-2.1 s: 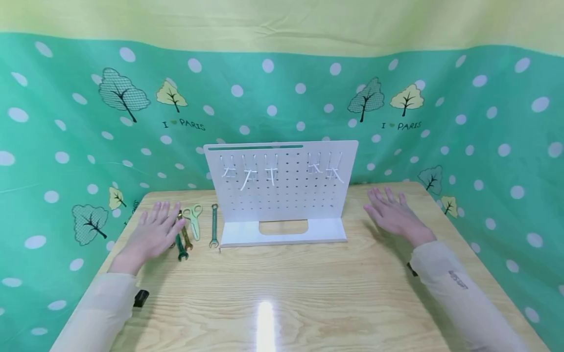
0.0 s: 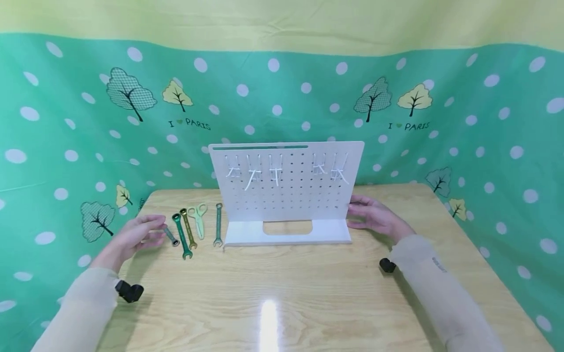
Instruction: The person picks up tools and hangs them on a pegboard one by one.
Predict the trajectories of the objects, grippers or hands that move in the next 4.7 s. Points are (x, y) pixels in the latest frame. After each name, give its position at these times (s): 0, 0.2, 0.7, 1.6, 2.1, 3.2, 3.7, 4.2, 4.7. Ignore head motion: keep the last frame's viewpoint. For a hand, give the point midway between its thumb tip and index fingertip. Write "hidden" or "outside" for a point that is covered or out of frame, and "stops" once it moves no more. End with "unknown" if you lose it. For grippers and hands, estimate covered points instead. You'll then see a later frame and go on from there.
silver double-ring wrench: (167, 232) (167, 232) (167, 232) (167, 233) (163, 237) (163, 238) (163, 235) (186, 231) (205, 219)
left hand: (158, 220) (160, 225) (160, 230) (164, 233) (159, 234) (156, 232) (159, 233) (182, 226) (200, 217)

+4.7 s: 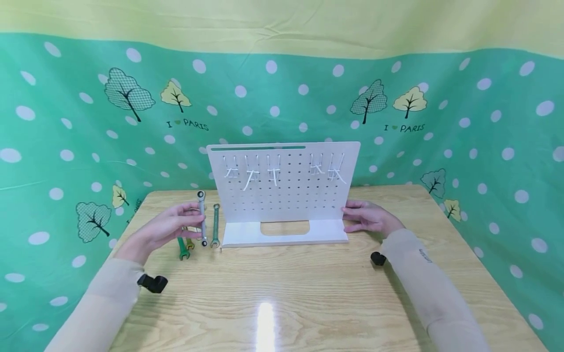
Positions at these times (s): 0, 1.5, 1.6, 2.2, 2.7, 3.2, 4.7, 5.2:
silver double-ring wrench: (203, 219) (227, 199) (229, 201) (230, 199) (229, 199) (230, 195) (234, 187) (233, 188)
left hand: (198, 218) (223, 195) (225, 196) (225, 193) (225, 192) (227, 189) (229, 205) (213, 209)

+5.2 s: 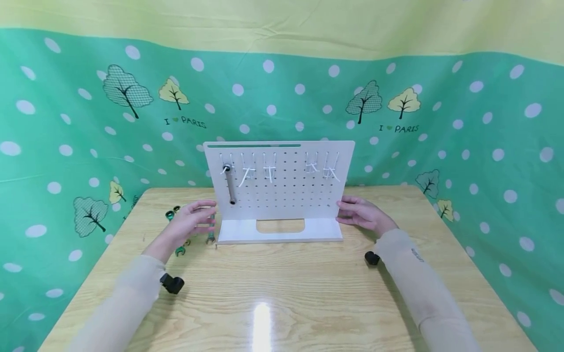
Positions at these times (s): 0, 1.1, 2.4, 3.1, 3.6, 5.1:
dark green ratchet wrench: (175, 234) (175, 234) (172, 234) (176, 234) (176, 237) (230, 215)
left hand: (209, 206) (166, 226) (168, 227) (171, 231) (172, 233) (227, 217)

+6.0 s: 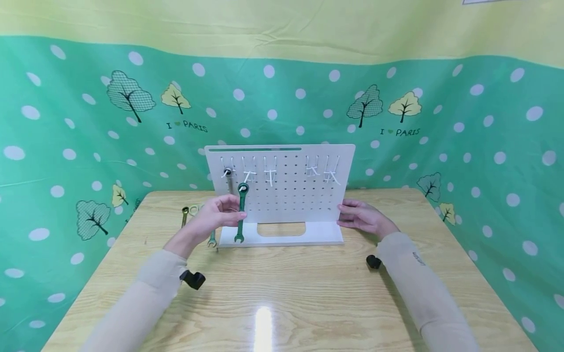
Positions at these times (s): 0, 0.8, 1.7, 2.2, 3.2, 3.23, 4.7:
dark green ratchet wrench: (241, 212) (248, 201) (250, 195) stops
left hand: (240, 212) (246, 213) (245, 218) (205, 219) (177, 232) stops

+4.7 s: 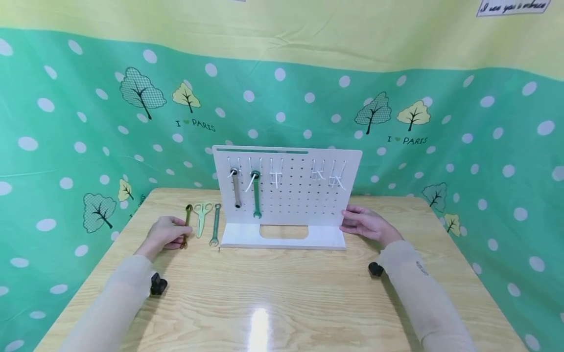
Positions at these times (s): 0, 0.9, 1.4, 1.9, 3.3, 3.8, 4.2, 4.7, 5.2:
gold ratchet wrench: (187, 226) (187, 224) (197, 206) (221, 205) (275, 212) (273, 211) (276, 209) (276, 202) (276, 196)
left hand: (183, 229) (181, 228) (194, 213) (219, 214) (273, 218) (271, 216) (274, 216) (276, 216) (275, 208)

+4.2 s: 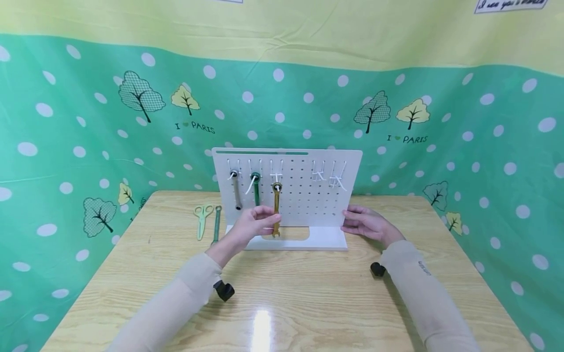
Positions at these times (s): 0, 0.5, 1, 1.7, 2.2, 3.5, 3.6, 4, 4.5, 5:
gold ratchet wrench: (277, 210) (277, 203) (276, 197) stops
left hand: (275, 217) (276, 217) (276, 210) (274, 209) (272, 222) (196, 221) stops

